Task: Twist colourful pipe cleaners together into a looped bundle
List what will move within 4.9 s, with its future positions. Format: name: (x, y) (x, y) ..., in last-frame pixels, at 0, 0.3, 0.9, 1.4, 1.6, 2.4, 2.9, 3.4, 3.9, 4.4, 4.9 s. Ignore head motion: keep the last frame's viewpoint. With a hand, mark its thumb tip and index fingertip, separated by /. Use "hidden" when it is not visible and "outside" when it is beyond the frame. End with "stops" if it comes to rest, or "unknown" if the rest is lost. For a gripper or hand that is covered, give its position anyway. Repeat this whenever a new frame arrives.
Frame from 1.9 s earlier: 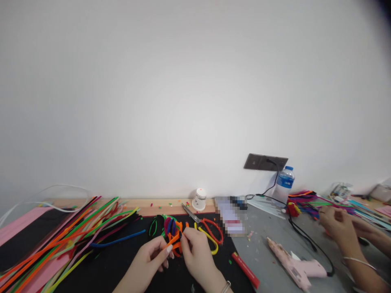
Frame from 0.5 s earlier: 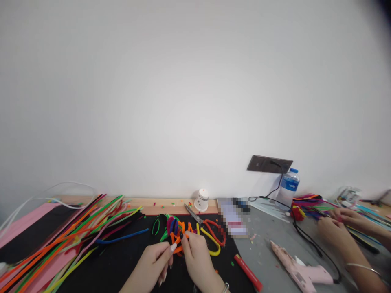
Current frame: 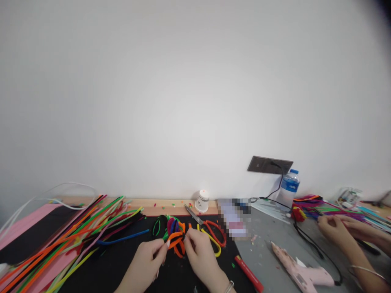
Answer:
black pipe cleaner: hidden hidden hidden hidden (134, 218) (133, 219) (136, 215) (162, 228) (175, 238) (173, 247) (173, 253)
left hand: (169, 241)/(162, 260) (171, 244)/(162, 265) (161, 232)/(161, 240) (134, 233)/(134, 233) (130, 224)/(132, 218) (132, 222)/(136, 220) (135, 218)/(137, 213) (152, 228)/(156, 224) (161, 239)/(167, 230) (163, 239)/(174, 225) (174, 239)/(174, 245)
right hand: (187, 237)/(189, 249) (186, 237)/(189, 249) (191, 235)/(194, 244) (199, 225)/(199, 236) (200, 224)/(199, 236) (198, 226)/(198, 239) (198, 226)/(197, 240) (188, 239)/(184, 240) (195, 229)/(193, 239) (191, 232)/(194, 244) (191, 230)/(193, 242)

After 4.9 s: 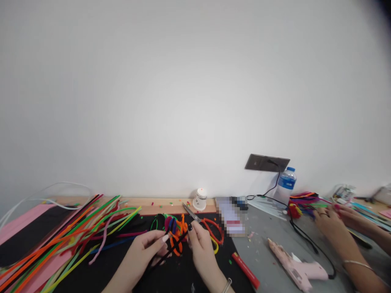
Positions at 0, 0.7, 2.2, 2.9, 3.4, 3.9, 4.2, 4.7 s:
black pipe cleaner: (170, 251) (167, 265) (170, 262) (171, 261) (171, 260) stops
left hand: (171, 237)/(171, 243) (179, 250)/(174, 260) (178, 264)/(174, 279) (178, 267)/(172, 279) (177, 263)/(171, 271) (176, 260)/(170, 269) (176, 262)/(171, 271) (177, 259)/(171, 269)
right hand: (188, 228)/(190, 240) (178, 243)/(179, 255) (170, 249)/(178, 261) (176, 257)/(180, 265) (177, 251)/(180, 260) (175, 253)/(178, 261) (173, 250)/(178, 259) (173, 251)/(178, 257)

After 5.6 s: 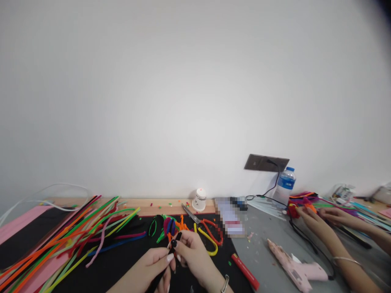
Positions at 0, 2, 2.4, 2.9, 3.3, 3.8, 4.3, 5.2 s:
black pipe cleaner: (169, 257) (163, 258) (163, 258) (163, 255) (165, 258) (166, 256) (182, 252) (172, 250)
black pipe cleaner: (133, 223) (133, 223) (133, 223) (133, 223) (133, 223) (133, 223) (138, 226) (156, 240)
left hand: (177, 250)/(175, 269) (163, 235)/(177, 240) (164, 236)/(176, 240) (162, 234)/(169, 225) (166, 239)/(170, 226) (170, 241)/(170, 228) (147, 229)/(148, 225) (152, 241)/(155, 241)
right hand: (174, 240)/(176, 249) (158, 261)/(170, 261) (160, 262)/(171, 262) (166, 257)/(170, 244) (163, 256)/(166, 253) (166, 254)/(168, 253) (185, 224)/(180, 238) (172, 242)/(173, 249)

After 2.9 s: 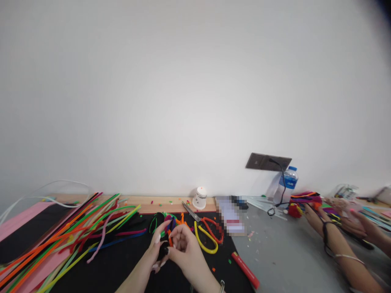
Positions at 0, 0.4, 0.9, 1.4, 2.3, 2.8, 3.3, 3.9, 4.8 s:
black pipe cleaner: (163, 252) (165, 255) (166, 254) (182, 250) (172, 248) (175, 245) (171, 254) (169, 253) (168, 249)
black pipe cleaner: (134, 221) (134, 221) (134, 221) (138, 224) (156, 238) (161, 253) (159, 255) (159, 255) (157, 252)
left hand: (162, 231)/(170, 223) (166, 237)/(170, 224) (170, 239)/(170, 226) (147, 227)/(148, 223) (152, 239)/(155, 239) (165, 250)/(163, 261) (170, 254)/(165, 265) (165, 253)/(165, 261) (168, 256)/(164, 261)
right hand: (167, 255)/(170, 242) (164, 254)/(166, 251) (166, 251)/(168, 250) (186, 223)/(180, 236) (172, 240)/(174, 247) (185, 231)/(184, 242) (175, 245)/(176, 255) stops

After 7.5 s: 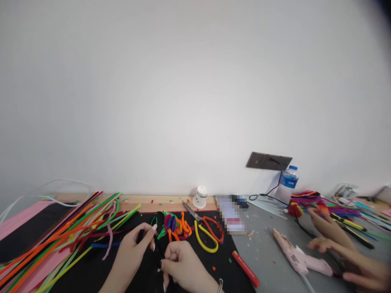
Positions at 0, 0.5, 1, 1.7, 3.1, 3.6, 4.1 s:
black pipe cleaner: (158, 259) (169, 236) (166, 242) (169, 246) (172, 253) (169, 255) (177, 238)
black pipe cleaner: (143, 236) (147, 226) (154, 229) (160, 238) (164, 250) (163, 255) (168, 250)
left hand: (157, 227)/(151, 244) (157, 223)/(156, 227) (153, 221)/(161, 219) (161, 230)/(170, 228) unknown
right hand: (161, 266)/(166, 267) (178, 237)/(173, 248) (173, 245)/(166, 249) (174, 243)/(174, 242) (169, 252)/(171, 243) (167, 252)/(163, 252) (183, 226)/(185, 230)

